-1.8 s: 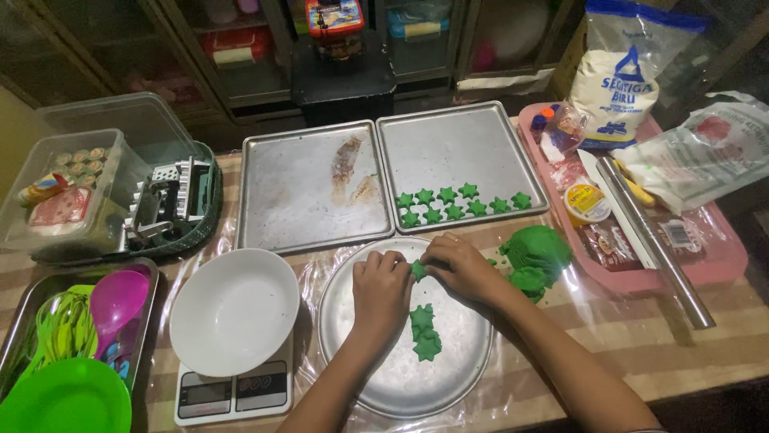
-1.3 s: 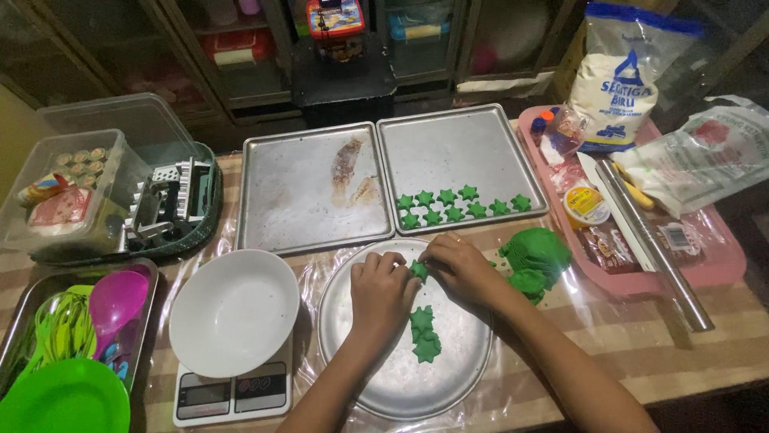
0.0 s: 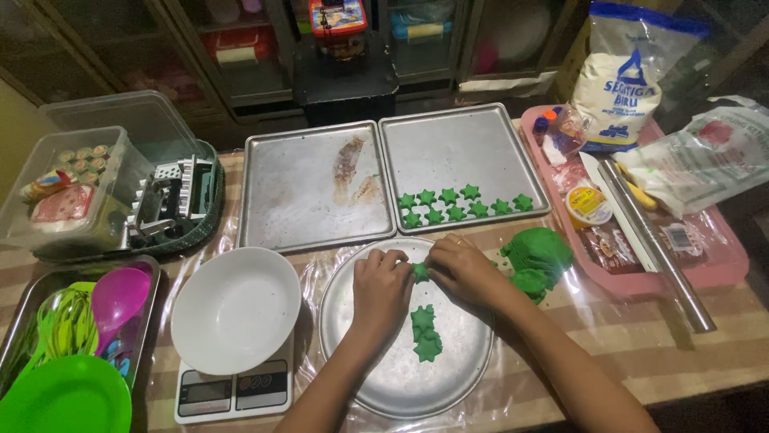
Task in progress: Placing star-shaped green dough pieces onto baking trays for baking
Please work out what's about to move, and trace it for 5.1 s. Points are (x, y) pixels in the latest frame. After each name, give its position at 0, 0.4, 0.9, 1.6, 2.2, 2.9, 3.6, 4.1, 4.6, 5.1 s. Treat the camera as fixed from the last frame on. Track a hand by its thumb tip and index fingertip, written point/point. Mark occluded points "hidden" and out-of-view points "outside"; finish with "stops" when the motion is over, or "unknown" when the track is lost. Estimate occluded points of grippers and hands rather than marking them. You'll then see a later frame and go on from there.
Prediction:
green dough star: (419, 273) (418, 272) (420, 275) (373, 292) (364, 291) stops
green dough star: (423, 318) (423, 318) (423, 318) (423, 318) (423, 318) (419, 317) (413, 289) (418, 269) stops
left hand: (412, 274)/(411, 276) (400, 273)/(405, 269) (411, 279)/(411, 278) (365, 298)/(366, 293) (402, 314)/(403, 303) (421, 327)/(424, 284) (418, 291)/(418, 280) (421, 270)/(416, 263) (431, 278)/(424, 266) (425, 277)/(423, 264)
right hand: (431, 274)/(429, 268) (439, 279)/(433, 266) (433, 277)/(427, 269) (430, 270)/(427, 270) (438, 308)/(424, 307) (431, 319)/(427, 310) (430, 299)/(418, 294) (428, 285)/(426, 279) (435, 276)/(429, 268) (434, 259)/(434, 262)

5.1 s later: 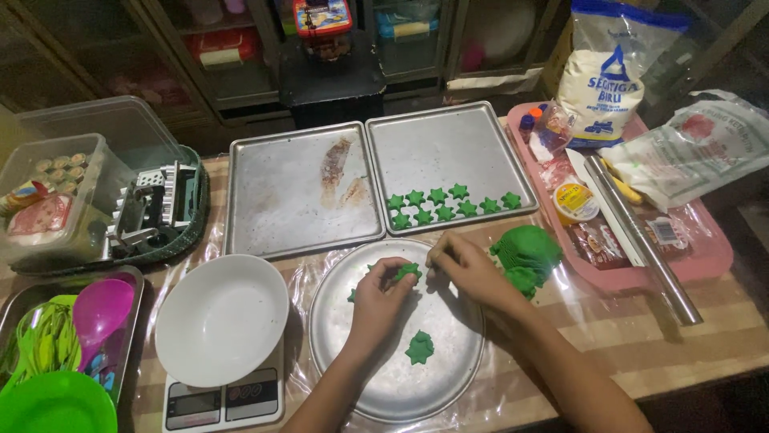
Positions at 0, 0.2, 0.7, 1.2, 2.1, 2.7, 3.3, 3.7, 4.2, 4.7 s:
green dough star: (407, 272) (406, 273) (408, 276) (408, 274) (410, 275) (411, 276) (425, 279) (426, 278) (414, 278) (415, 277)
left hand: (416, 279)/(414, 266) (415, 281)/(416, 264) (416, 283)/(415, 272) (415, 284)/(412, 267) (414, 280)/(410, 261) (414, 282)/(412, 265) (400, 281)/(405, 270) (416, 286)/(417, 279) (405, 285)/(404, 281) (407, 282)/(404, 282)
right hand: (424, 261)/(424, 263) (427, 265)/(425, 250) (420, 276)/(415, 275) (432, 258)/(424, 255) (426, 280)/(416, 267) (428, 276)/(424, 271) (455, 281)/(449, 272) (444, 285)/(439, 270) (427, 282)/(425, 272) (427, 282)/(420, 272)

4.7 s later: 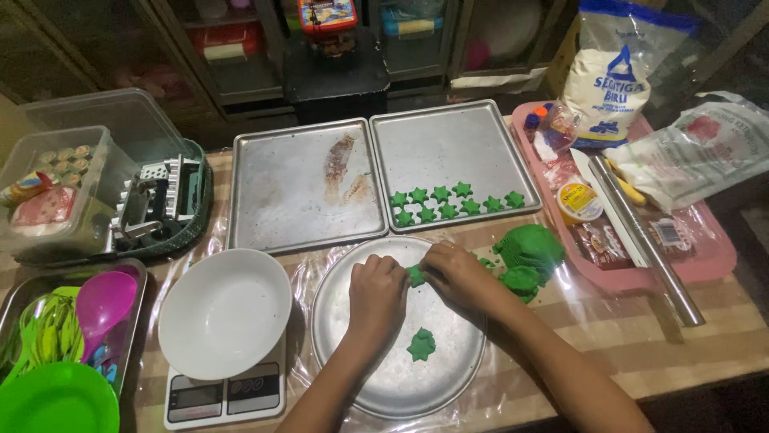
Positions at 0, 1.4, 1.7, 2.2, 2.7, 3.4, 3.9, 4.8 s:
green dough star: (421, 346) (421, 346) (421, 346) (421, 346) (421, 346) (421, 343) (421, 332) (416, 319)
left hand: (408, 281)/(405, 280) (402, 283)/(400, 278) (406, 285)/(406, 279) (406, 282)/(407, 280) (401, 299)/(405, 288) (415, 353)/(415, 323) (420, 343)/(420, 318) (403, 327)/(404, 310)
right hand: (428, 281)/(421, 271) (433, 279)/(427, 269) (429, 279)/(422, 271) (427, 278)/(423, 271) (448, 281)/(440, 267) (424, 350)/(427, 340) (430, 332)/(426, 323) (463, 316)/(459, 309)

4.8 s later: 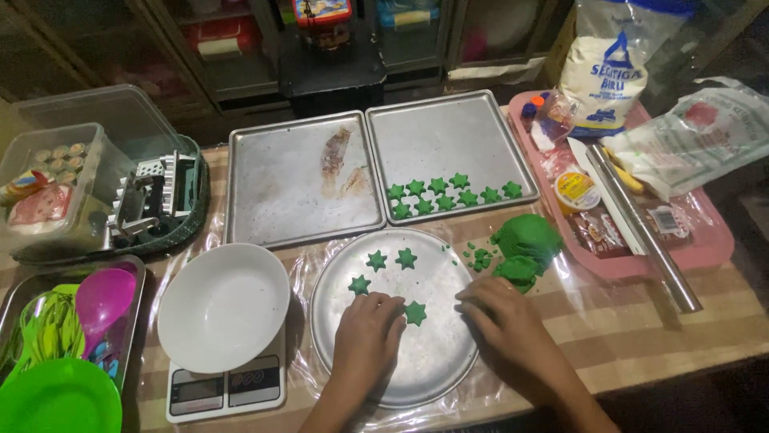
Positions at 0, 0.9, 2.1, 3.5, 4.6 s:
green dough star: (415, 313) (416, 315) (408, 297) stops
left hand: (402, 320)/(403, 304) (408, 312)/(404, 319) (402, 308)/(395, 307) stops
right hand: (462, 309)/(457, 302) (426, 308)/(424, 308) (421, 294)/(419, 293) (413, 306)/(421, 299) (415, 293)/(412, 294)

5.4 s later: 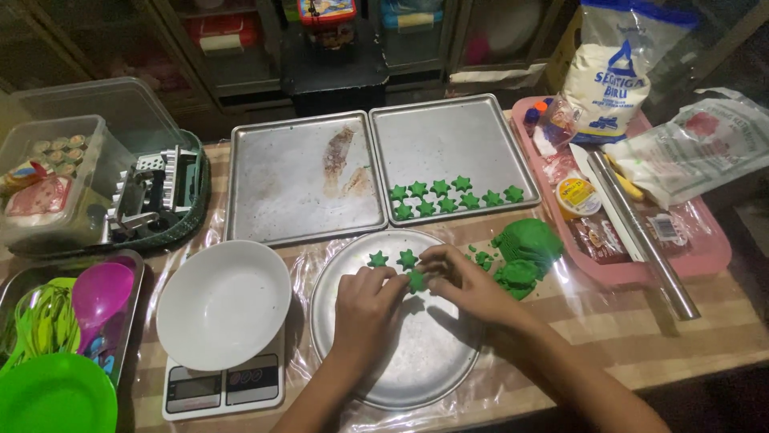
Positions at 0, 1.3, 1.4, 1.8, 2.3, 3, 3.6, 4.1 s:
green dough star: (416, 280) (481, 179) stops
right hand: (427, 283)/(419, 262) (482, 176)/(483, 176) (486, 177)/(486, 177) (485, 178)/(483, 178) (486, 174)/(481, 171) (484, 188)/(477, 177) (481, 186)/(477, 179) (506, 181)/(476, 175)

